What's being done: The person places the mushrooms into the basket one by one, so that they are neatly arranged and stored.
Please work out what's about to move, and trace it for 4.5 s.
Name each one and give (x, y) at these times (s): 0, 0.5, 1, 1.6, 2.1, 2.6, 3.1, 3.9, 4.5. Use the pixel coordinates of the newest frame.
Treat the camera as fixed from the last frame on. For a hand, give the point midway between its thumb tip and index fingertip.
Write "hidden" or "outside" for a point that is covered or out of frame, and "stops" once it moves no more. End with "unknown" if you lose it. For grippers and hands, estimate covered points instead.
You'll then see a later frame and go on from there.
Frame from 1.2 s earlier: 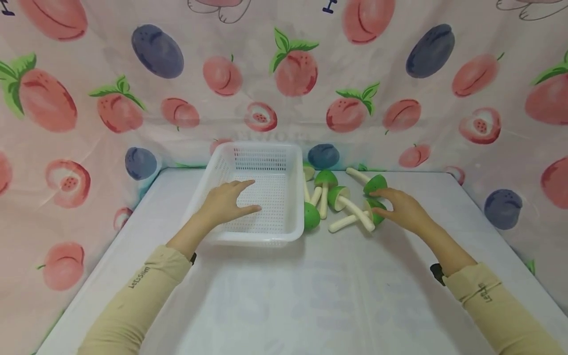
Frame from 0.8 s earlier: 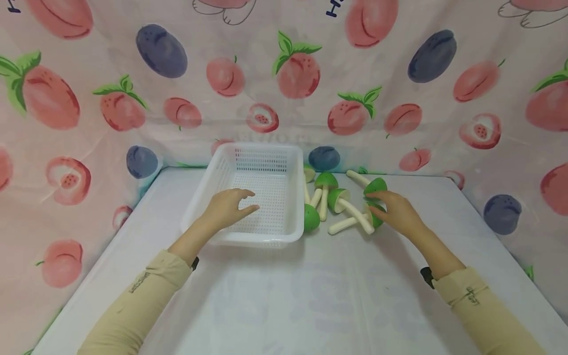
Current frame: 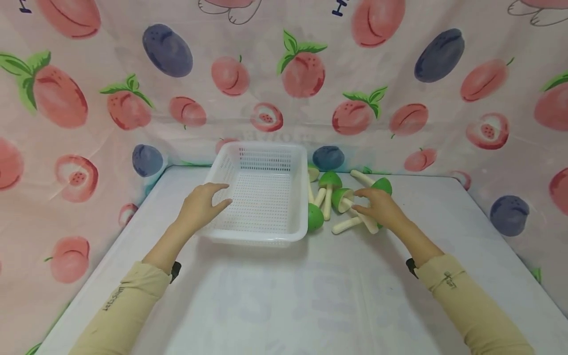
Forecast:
green-capped toy mushroom: (352, 206) (352, 206) (350, 204) (349, 204) (348, 201) (348, 192) (340, 180) (316, 164) (286, 151)
left hand: (231, 193) (204, 191) (202, 195) stops
right hand: (355, 200) (351, 202) (348, 203) (347, 201) (348, 197) (347, 190) (341, 176) (317, 160) (286, 147)

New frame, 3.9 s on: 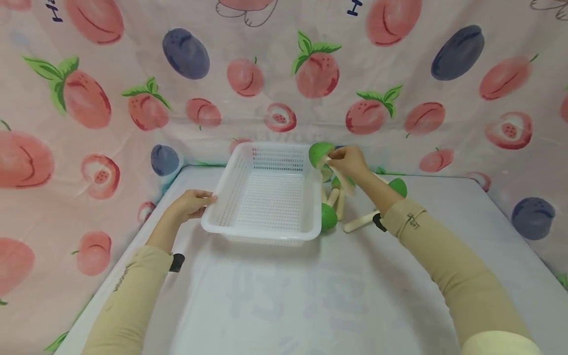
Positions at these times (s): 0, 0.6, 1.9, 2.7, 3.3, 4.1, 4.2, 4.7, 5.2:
green-capped toy mushroom: (329, 163) (300, 150) (262, 180) (257, 185) stops
right hand: (330, 159) (299, 146) (263, 177) (262, 179) (265, 170) (268, 168) (268, 170) (279, 172) (306, 179)

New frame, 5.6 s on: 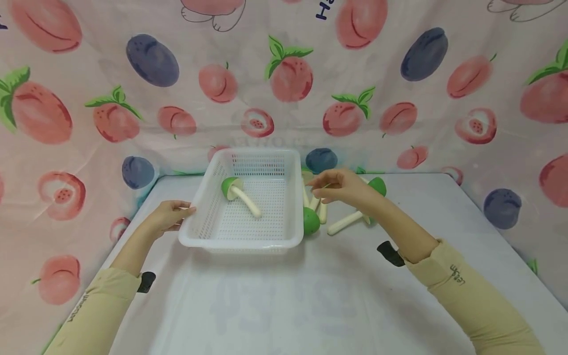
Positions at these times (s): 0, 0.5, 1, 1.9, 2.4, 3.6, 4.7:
green-capped toy mushroom: (357, 216) (357, 216) (357, 216) (357, 216) (358, 214) (354, 201) (331, 184)
right hand: (312, 190) (350, 198) (377, 195) (375, 201) (369, 204) (366, 187) (341, 166)

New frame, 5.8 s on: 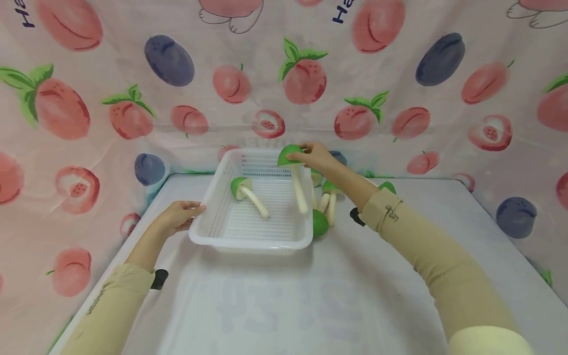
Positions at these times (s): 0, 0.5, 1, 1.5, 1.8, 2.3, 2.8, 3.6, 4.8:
green-capped toy mushroom: (295, 172) (283, 168) (272, 166) (265, 174) (269, 180) (269, 192) stops
right hand: (293, 152) (279, 149) (266, 152) (261, 156) (265, 162) (266, 177) (265, 181) (265, 170) (272, 159)

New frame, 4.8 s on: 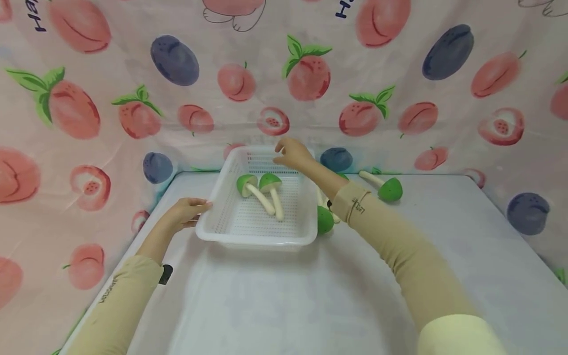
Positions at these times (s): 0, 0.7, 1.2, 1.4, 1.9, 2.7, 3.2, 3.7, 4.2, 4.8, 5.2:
green-capped toy mushroom: (325, 217) (325, 217) (325, 217) (325, 217) (325, 217) (325, 217) (324, 216) (325, 217) (328, 211) (333, 199) (335, 188)
right hand: (277, 156) (296, 164) (316, 182) (323, 192) (330, 212) (324, 218) (319, 221) (320, 221) (328, 214) (335, 198) (336, 183)

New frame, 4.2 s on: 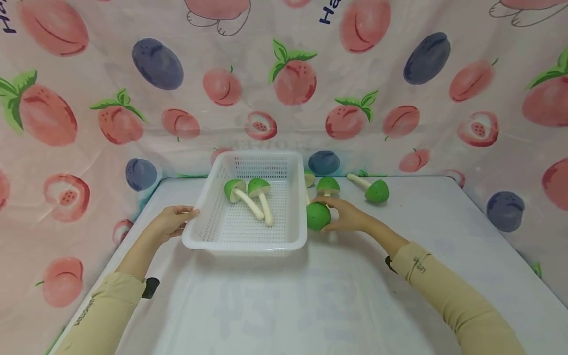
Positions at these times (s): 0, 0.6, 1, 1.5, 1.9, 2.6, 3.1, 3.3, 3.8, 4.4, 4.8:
green-capped toy mushroom: (318, 215) (322, 203) (324, 192) (322, 190) (318, 189) (312, 188) (305, 187) (301, 187) (291, 186) (284, 179) (273, 180)
right hand: (318, 217) (324, 200) (325, 186) (320, 183) (316, 181) (305, 177) (298, 174) (292, 174) (280, 174) (271, 162) (260, 163)

